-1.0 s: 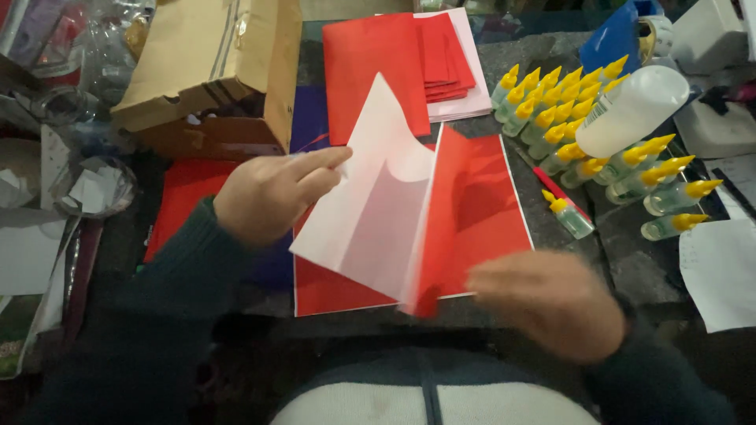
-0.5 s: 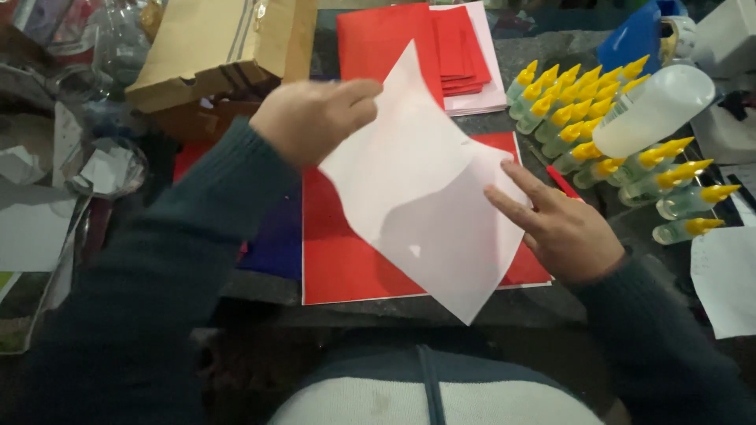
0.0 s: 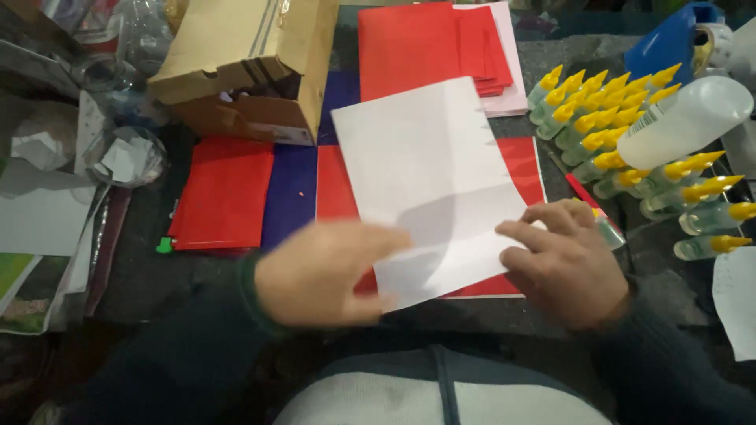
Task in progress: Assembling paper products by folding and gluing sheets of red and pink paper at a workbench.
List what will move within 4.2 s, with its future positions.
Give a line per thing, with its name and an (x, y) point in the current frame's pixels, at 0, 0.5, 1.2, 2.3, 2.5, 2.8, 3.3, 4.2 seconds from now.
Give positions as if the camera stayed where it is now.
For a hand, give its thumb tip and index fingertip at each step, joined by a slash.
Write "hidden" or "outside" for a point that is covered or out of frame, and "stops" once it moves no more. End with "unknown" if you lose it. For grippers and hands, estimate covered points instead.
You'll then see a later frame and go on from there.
red and pale pink paper sheet: (431, 195) (422, 217) (417, 203) (422, 202) (422, 201) (424, 201) (423, 203) (418, 210)
left hand: (389, 301)/(406, 244) (361, 290)/(355, 281) (361, 260)/(350, 221) (398, 289)/(399, 252) (402, 289)/(401, 250) (411, 299)/(415, 252) (413, 303)/(414, 253) (415, 325)/(410, 254)
right hand: (512, 266)/(508, 258) (533, 294)/(529, 282) (504, 242)/(514, 242) (506, 245)/(517, 246) (507, 245)/(520, 245) (507, 245)/(522, 249) (504, 246)/(527, 252) (422, 327)/(423, 255)

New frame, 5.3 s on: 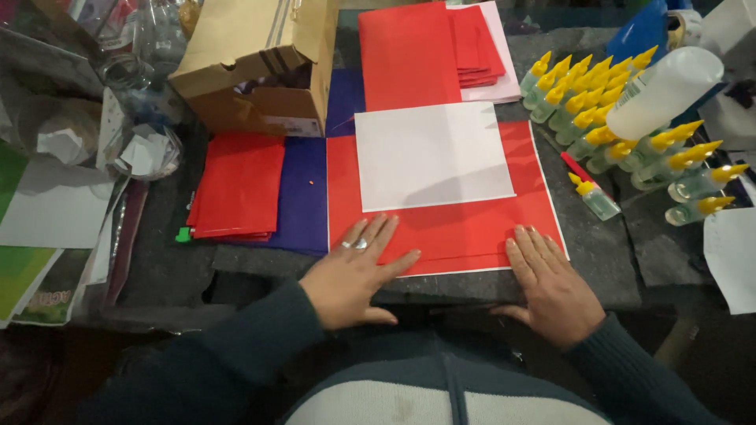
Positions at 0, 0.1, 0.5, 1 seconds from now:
left hand: (398, 322)/(419, 252) (385, 325)/(404, 252) (376, 303)/(367, 257) (417, 312)/(418, 248)
right hand: (497, 311)/(511, 239) (498, 310)/(514, 238) (499, 307)/(515, 238) (554, 248)/(581, 199)

